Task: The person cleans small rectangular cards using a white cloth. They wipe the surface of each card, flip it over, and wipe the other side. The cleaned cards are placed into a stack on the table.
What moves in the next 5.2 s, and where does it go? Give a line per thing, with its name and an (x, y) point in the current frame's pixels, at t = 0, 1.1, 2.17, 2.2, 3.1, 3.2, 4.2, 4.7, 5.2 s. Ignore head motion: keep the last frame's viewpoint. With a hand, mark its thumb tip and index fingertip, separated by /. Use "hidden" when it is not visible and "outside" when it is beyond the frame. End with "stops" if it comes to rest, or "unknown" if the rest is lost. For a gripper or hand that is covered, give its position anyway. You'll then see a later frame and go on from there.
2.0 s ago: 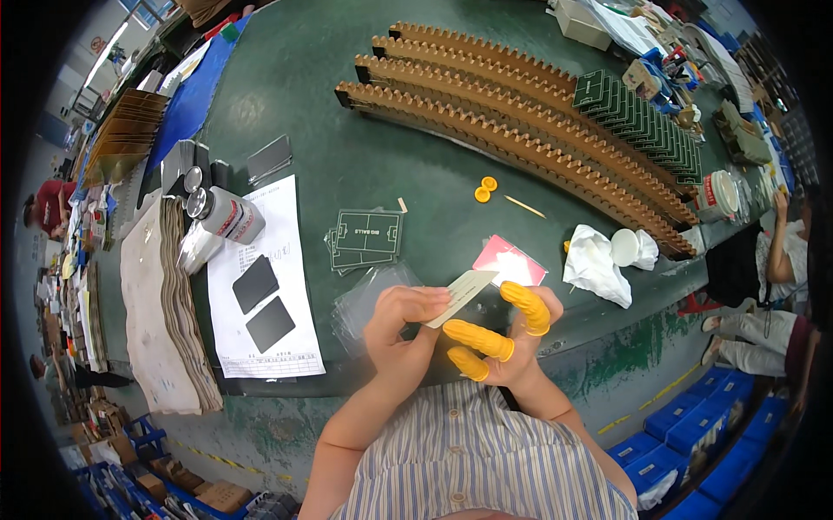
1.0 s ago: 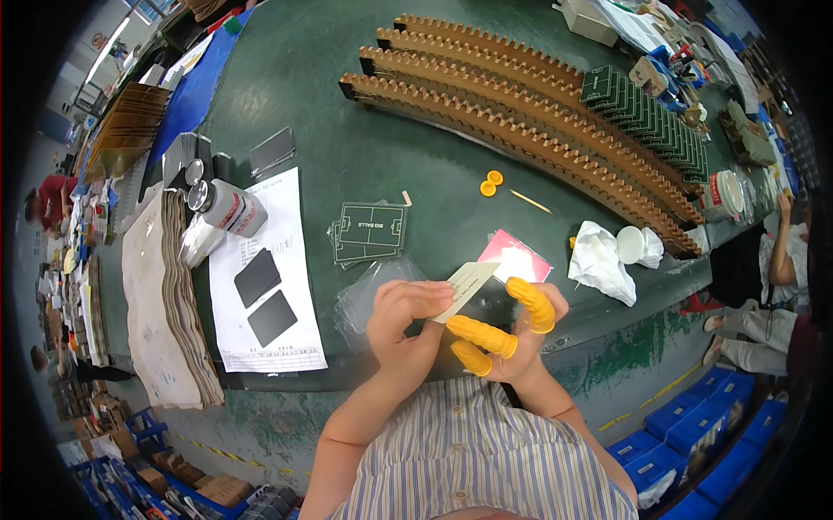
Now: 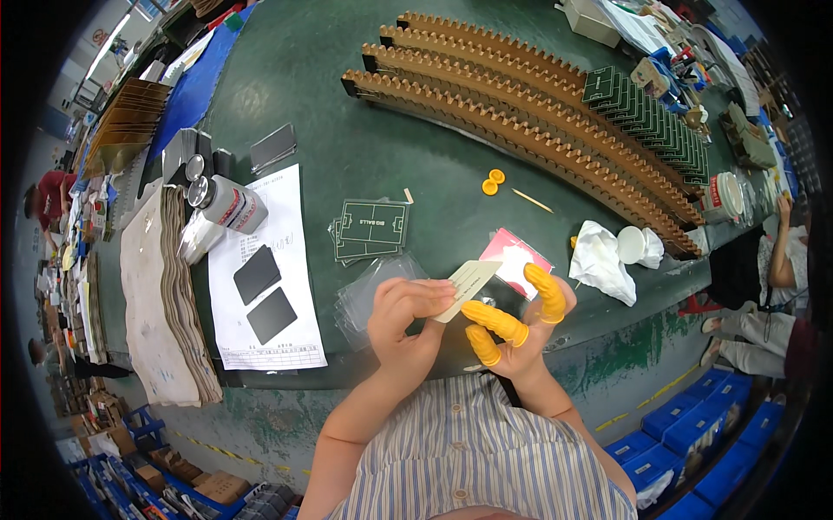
right hand: (468, 324)/(469, 305) (468, 323)/(468, 304) (516, 281)/(534, 254) (513, 282)/(531, 254) (505, 313)/(526, 279) (486, 330)/(503, 299) (465, 328)/(475, 295) (460, 330)/(469, 299) (455, 335)/(460, 307)

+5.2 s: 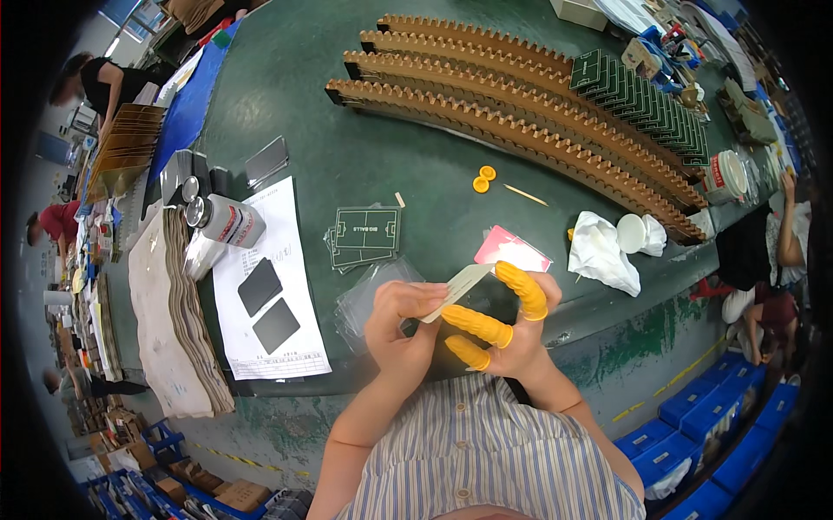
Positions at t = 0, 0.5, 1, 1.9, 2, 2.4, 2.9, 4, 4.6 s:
left hand: (444, 307)/(435, 309) (443, 305)/(433, 309) (444, 298)/(421, 299) (452, 297)/(428, 292) (452, 296)/(429, 293) (452, 305)/(431, 305) (439, 301)/(421, 308) (448, 299)/(434, 305) (451, 304)/(438, 308)
right hand: (452, 337)/(454, 309) (460, 327)/(466, 296) (467, 320)/(489, 274) (465, 330)/(488, 272) (460, 337)/(487, 274) (494, 310)/(531, 253) (502, 282)/(521, 250) (548, 317)/(541, 251) (470, 336)/(488, 288)

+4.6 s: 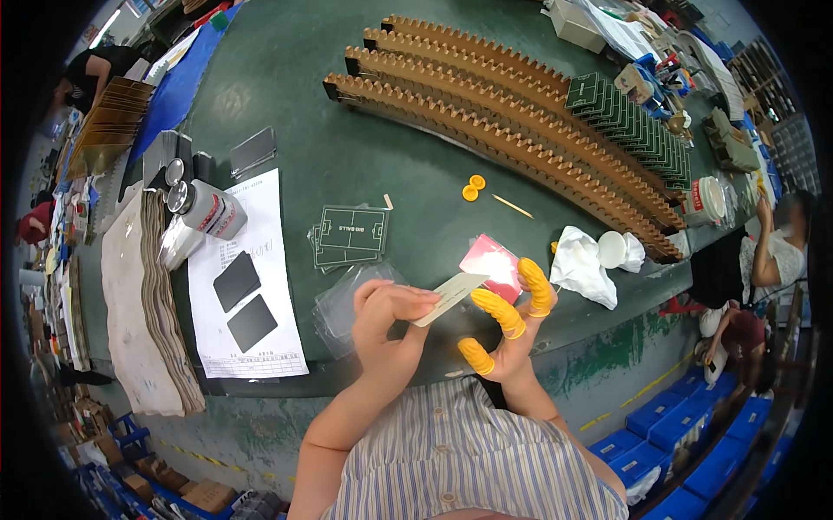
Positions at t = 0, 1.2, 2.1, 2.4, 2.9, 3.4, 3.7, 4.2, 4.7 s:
right hand: (454, 341)/(474, 295) (467, 330)/(487, 287) (477, 316)/(499, 277) (462, 324)/(479, 286) (455, 337)/(471, 297) (464, 336)/(477, 295) (461, 331)/(473, 293) stops

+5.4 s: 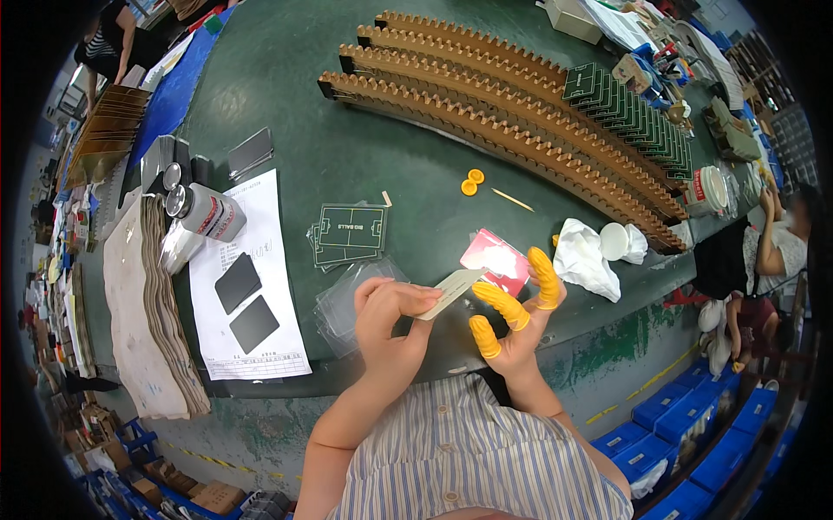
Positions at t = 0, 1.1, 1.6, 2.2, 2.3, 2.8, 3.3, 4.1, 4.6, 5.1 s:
right hand: (466, 321)/(478, 288) (471, 311)/(483, 281) (479, 305)/(491, 278) (479, 300)/(492, 274) (479, 300)/(492, 274) (478, 301)/(488, 276) (480, 300)/(498, 272) (466, 316)/(478, 286) (478, 305)/(497, 276) (474, 304)/(491, 276)

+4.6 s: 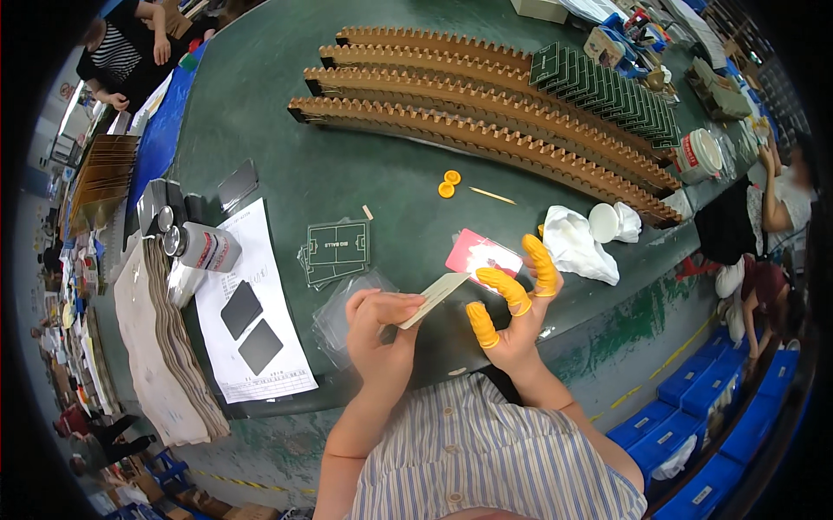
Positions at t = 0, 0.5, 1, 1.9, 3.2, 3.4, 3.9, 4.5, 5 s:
green and cream printed card: (435, 298) (431, 298) (428, 302) (414, 306) (374, 302) (378, 301) (390, 306) (386, 301) (433, 300)
left hand: (417, 310)/(410, 316) (422, 307)/(408, 315) (421, 309)/(402, 314) (408, 309)/(381, 313) (396, 301)/(370, 303) (397, 301)/(371, 302) (390, 303)/(366, 297) (400, 304)/(372, 303) (416, 309)/(406, 316)
right hand: (467, 306)/(482, 275) (464, 306)/(476, 276) (468, 310)/(483, 278) (459, 337)/(469, 299) (447, 333)/(444, 299) (446, 329)/(446, 297) (459, 330)/(470, 284) (446, 339)/(448, 298) (452, 339)/(455, 315)

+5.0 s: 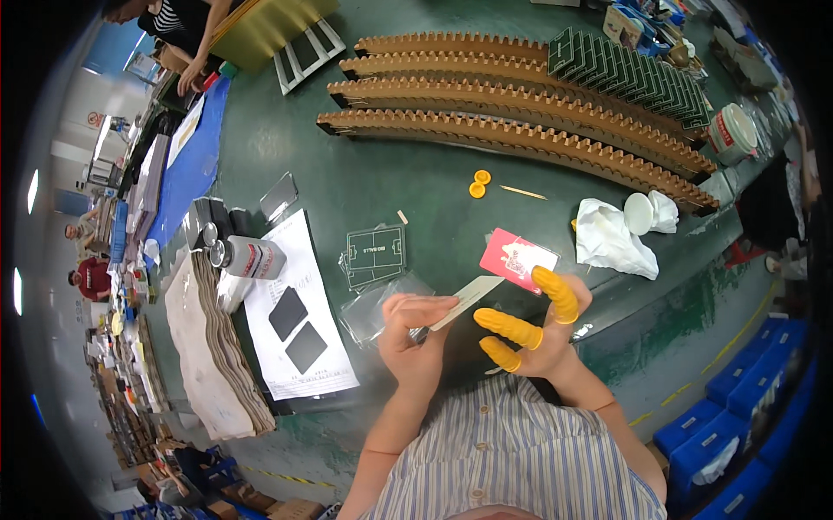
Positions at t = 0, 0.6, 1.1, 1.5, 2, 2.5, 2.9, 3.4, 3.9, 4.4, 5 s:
right hand: (484, 339)/(484, 315) (481, 332)/(480, 307) (494, 314)/(499, 285) (501, 308)/(511, 275) (489, 342)/(494, 313) (462, 354)/(471, 306) (463, 346)/(465, 313) (472, 332)/(469, 307) (472, 335)/(466, 311) (477, 325)/(475, 302) (459, 352)/(453, 331)

